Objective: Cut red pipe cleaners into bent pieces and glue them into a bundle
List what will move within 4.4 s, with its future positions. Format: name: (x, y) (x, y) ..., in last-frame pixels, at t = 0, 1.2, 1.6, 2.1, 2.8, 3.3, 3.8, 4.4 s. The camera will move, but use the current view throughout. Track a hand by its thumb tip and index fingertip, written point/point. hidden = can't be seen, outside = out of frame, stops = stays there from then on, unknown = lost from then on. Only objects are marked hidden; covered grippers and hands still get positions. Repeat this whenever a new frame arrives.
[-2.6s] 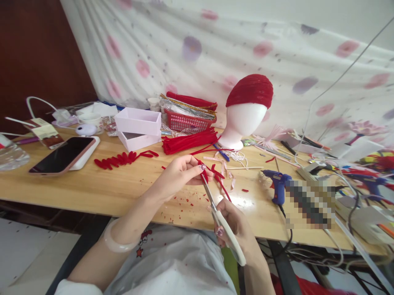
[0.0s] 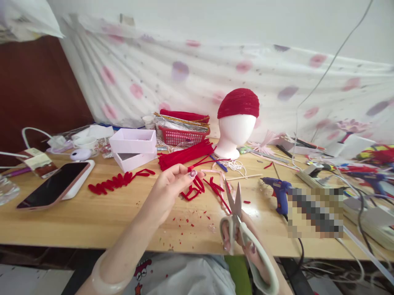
white-handled scissors: (238, 225) (223, 235) (224, 235) (223, 235) (223, 246) (242, 241) (225, 228) (224, 232)
red pipe cleaner loop with stem: (198, 183) (204, 190) (205, 191) (204, 192) (197, 192) (200, 185) (202, 185) (214, 197)
left hand: (200, 173)/(192, 177) (206, 179)/(197, 185) (205, 183)/(199, 186) (204, 183)/(200, 185) (201, 181)/(194, 184) (199, 177)/(193, 182) (197, 178)/(192, 181) (212, 194)/(205, 191)
right hand: (246, 244)/(230, 227) (226, 256)/(225, 242) (225, 254)/(227, 243) (222, 253)/(228, 244) (217, 276)/(225, 253) (262, 273)/(233, 244) (229, 246)/(224, 235) (221, 247)/(214, 235)

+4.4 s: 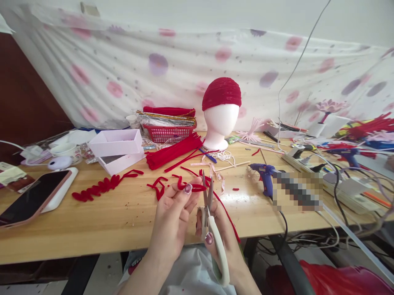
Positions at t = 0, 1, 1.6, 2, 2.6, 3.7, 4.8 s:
white-handled scissors: (209, 220) hidden (207, 227) (207, 227) (206, 228) (206, 227) (235, 212)
red pipe cleaner loop with stem: (196, 188) (190, 188) (185, 194) (184, 192) (182, 191) (182, 188) (186, 184)
left hand: (193, 185)/(188, 184) (186, 183)/(183, 182) (186, 188)/(191, 180) (183, 184)/(185, 178) (182, 182)/(179, 178) (181, 181)/(179, 176) (186, 183)/(178, 179)

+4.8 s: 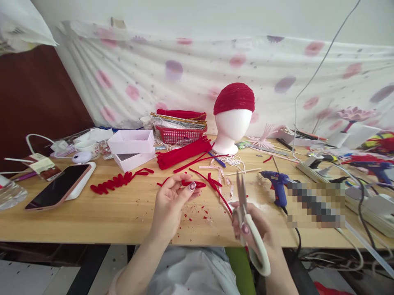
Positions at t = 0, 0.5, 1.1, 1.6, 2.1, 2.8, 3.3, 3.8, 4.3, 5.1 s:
white-handled scissors: (245, 218) (236, 222) (232, 220) (232, 219) (244, 219) (251, 206) (261, 206) stops
red pipe cleaner loop with stem: (197, 185) (211, 196) (215, 209) (216, 209) (212, 202) (213, 199) (228, 214) (219, 207) (223, 210) (230, 217)
left hand: (197, 184)/(189, 180) (210, 197)/(199, 195) (214, 208)/(206, 204) (214, 207)/(207, 203) (210, 199)/(197, 197) (205, 196)/(203, 193) (220, 208)/(220, 208) (211, 203)/(210, 201) (219, 203)/(215, 202) (223, 223)/(218, 231)
right hand: (238, 220)/(235, 203) (227, 226)/(221, 209) (226, 221)/(229, 201) (228, 221)/(227, 202) (229, 219)/(232, 203) (247, 206)/(244, 198) (237, 216)/(233, 213) (250, 217)/(250, 219) (225, 212)/(224, 215) (244, 209)/(241, 218)

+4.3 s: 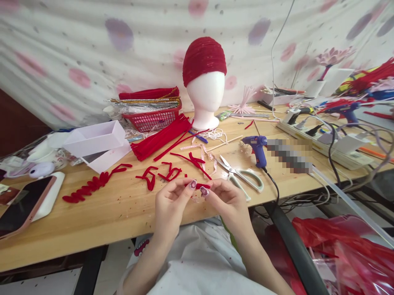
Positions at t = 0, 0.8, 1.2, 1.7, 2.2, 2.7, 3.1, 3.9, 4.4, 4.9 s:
white-handled scissors: (238, 175) (238, 175) (238, 175) (238, 175) (238, 175) (233, 175) (246, 163) (204, 190) (201, 194) (197, 200)
red pipe cleaner loop with stem: (201, 187) (208, 192) (200, 187) (200, 187) (198, 186) (178, 179) (176, 178) (191, 191) (187, 197) (186, 192)
left hand: (195, 182)/(194, 181) (202, 199)/(199, 208) (199, 196)/(195, 205) (197, 197)/(196, 202) (188, 193)/(192, 194) (172, 184)/(173, 178) (170, 181)/(172, 176) (180, 195)/(186, 190) (180, 194)/(185, 190) (186, 195)/(187, 197)
right hand: (202, 189)/(203, 191) (218, 182)/(218, 190) (224, 174)/(222, 180) (210, 183)/(211, 187) (216, 181)/(216, 192) (236, 181)/(241, 182) (252, 169)/(250, 168) (192, 198)/(199, 180) (190, 197)/(197, 183) (192, 196)/(189, 201)

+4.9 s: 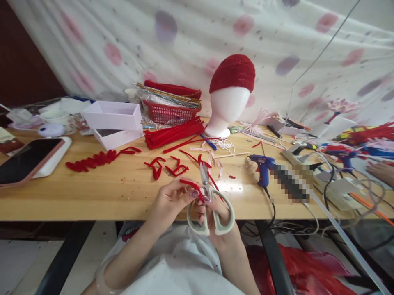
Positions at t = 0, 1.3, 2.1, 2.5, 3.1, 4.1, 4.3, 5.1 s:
white-handled scissors: (209, 199) (205, 210) (205, 210) (204, 210) (220, 196) (225, 196) (222, 196) (208, 208)
red pipe cleaner loop with stem: (196, 189) (177, 178) (176, 179) (175, 179) (177, 177) (207, 187) (205, 188) (183, 190)
left hand: (197, 192)/(196, 194) (181, 167)/(181, 169) (180, 167)/(179, 172) (181, 167)/(180, 169) (183, 167)/(178, 170) (183, 177)/(180, 191) (163, 166)/(166, 189) (181, 176)/(180, 183)
right hand: (202, 195)/(196, 199) (197, 217)/(196, 202) (196, 219)/(194, 203) (197, 217)/(194, 202) (212, 203)/(206, 187) (205, 197)/(212, 187) (204, 199)/(209, 187) (201, 210)/(194, 208)

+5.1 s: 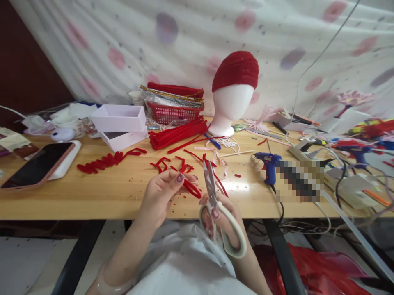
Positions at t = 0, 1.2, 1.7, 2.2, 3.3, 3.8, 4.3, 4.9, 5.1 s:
white-handled scissors: (215, 206) (248, 185) hidden hidden (222, 194) (213, 200) (211, 203) stops
red pipe cleaner loop with stem: (191, 188) (141, 161) hidden hidden (117, 156) stops
red pipe cleaner petal piece: (134, 153) (134, 153) hidden hidden (201, 189) (191, 166) (194, 168) stops
left hand: (188, 175)/(187, 182) (152, 160)/(146, 163) (137, 159)/(146, 155) (135, 151)/(137, 154) (192, 187)/(191, 192) (191, 159)/(188, 166) (193, 159)/(190, 167) stops
right hand: (209, 208)/(202, 207) (238, 185)/(244, 177) unknown

